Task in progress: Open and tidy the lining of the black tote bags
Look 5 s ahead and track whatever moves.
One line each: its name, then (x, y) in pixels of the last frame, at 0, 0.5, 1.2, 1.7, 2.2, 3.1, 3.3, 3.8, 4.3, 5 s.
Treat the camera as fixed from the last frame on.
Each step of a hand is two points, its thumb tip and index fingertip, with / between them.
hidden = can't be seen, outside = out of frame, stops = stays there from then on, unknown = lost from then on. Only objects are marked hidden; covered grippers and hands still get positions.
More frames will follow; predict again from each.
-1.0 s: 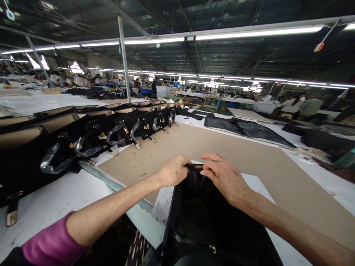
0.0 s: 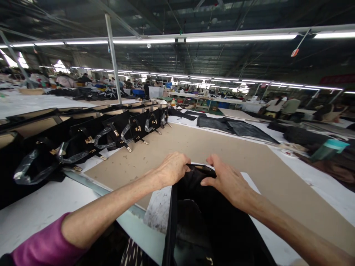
black tote bag: (214, 220) (217, 218) (219, 220) (219, 221) (220, 216) (222, 221) (223, 221) (223, 220) (222, 220) (222, 227)
left hand: (189, 169)/(189, 173) (188, 170)/(189, 175) (196, 170)/(198, 175) (195, 170)/(201, 170) (194, 168)/(199, 171) (199, 171)/(204, 172) (201, 171)/(204, 173) (202, 168)/(203, 173) (201, 169)/(200, 174) (203, 171)/(195, 177)
right hand: (205, 177)/(206, 165) (209, 172)/(206, 177) (208, 170)/(211, 179) (210, 168)/(207, 174) (211, 168)/(208, 175) (209, 170)/(201, 168) (210, 170)/(202, 171) (209, 170)/(205, 174) (215, 176)/(210, 171) (237, 188)/(248, 201)

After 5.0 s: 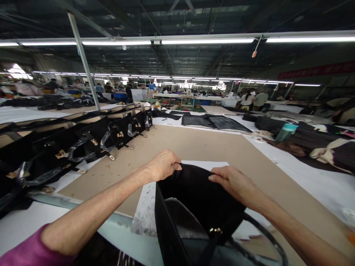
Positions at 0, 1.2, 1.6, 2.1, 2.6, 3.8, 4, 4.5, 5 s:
black tote bag: (199, 214) (190, 204) (190, 209) (189, 209) (189, 210) (191, 207) (191, 209) (191, 208) (190, 205)
left hand: (180, 167)/(174, 174) (179, 163)/(181, 165) (186, 165)/(184, 168) (187, 166)/(182, 170) (186, 166)/(183, 170) (186, 164)/(179, 172) (185, 164)/(181, 172) (176, 165)/(177, 167) (179, 162)/(175, 168)
right hand: (210, 177)/(220, 186) (194, 165)/(200, 174) (196, 167)/(200, 175) (194, 166)/(193, 168) (221, 178)/(219, 185) (195, 166)/(193, 172) (194, 166)/(193, 172) (194, 167)/(193, 170) (187, 162)/(187, 170)

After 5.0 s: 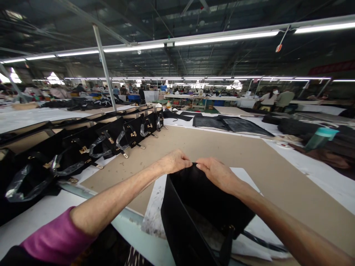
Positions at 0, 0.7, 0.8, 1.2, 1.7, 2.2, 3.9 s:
black tote bag: (202, 213) (205, 218) (205, 218) (210, 221) (214, 222) (208, 221) (214, 227)
left hand: (192, 165)/(187, 171) (192, 167)/(194, 169) (195, 168)/(197, 169) (207, 168)/(207, 172) (212, 170)/(210, 173) (206, 170)/(206, 171) outside/(145, 218)
right hand: (200, 166)/(200, 174) (223, 172)/(219, 180) (225, 176)/(220, 182) (232, 177)/(224, 181) (242, 189)/(236, 194) (235, 192)/(238, 202) (203, 176)/(216, 191)

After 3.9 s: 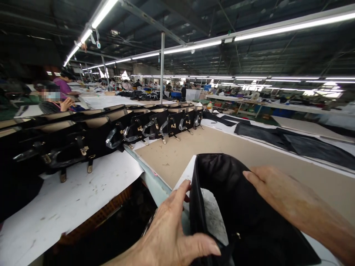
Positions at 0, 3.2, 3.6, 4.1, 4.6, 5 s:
black tote bag: (244, 218) (156, 221) (165, 205) (172, 190) (176, 185) (175, 185)
left hand: (205, 238)/(186, 181) (120, 197)/(130, 200) (148, 175)/(155, 178) (155, 162)/(164, 156) (176, 158)/(179, 155) (177, 156)/(178, 156)
right hand: (243, 174)/(254, 192) (197, 196)/(195, 203) (198, 170)/(201, 158) (194, 172)/(194, 174) (196, 169)/(198, 173) (196, 168)/(197, 171)

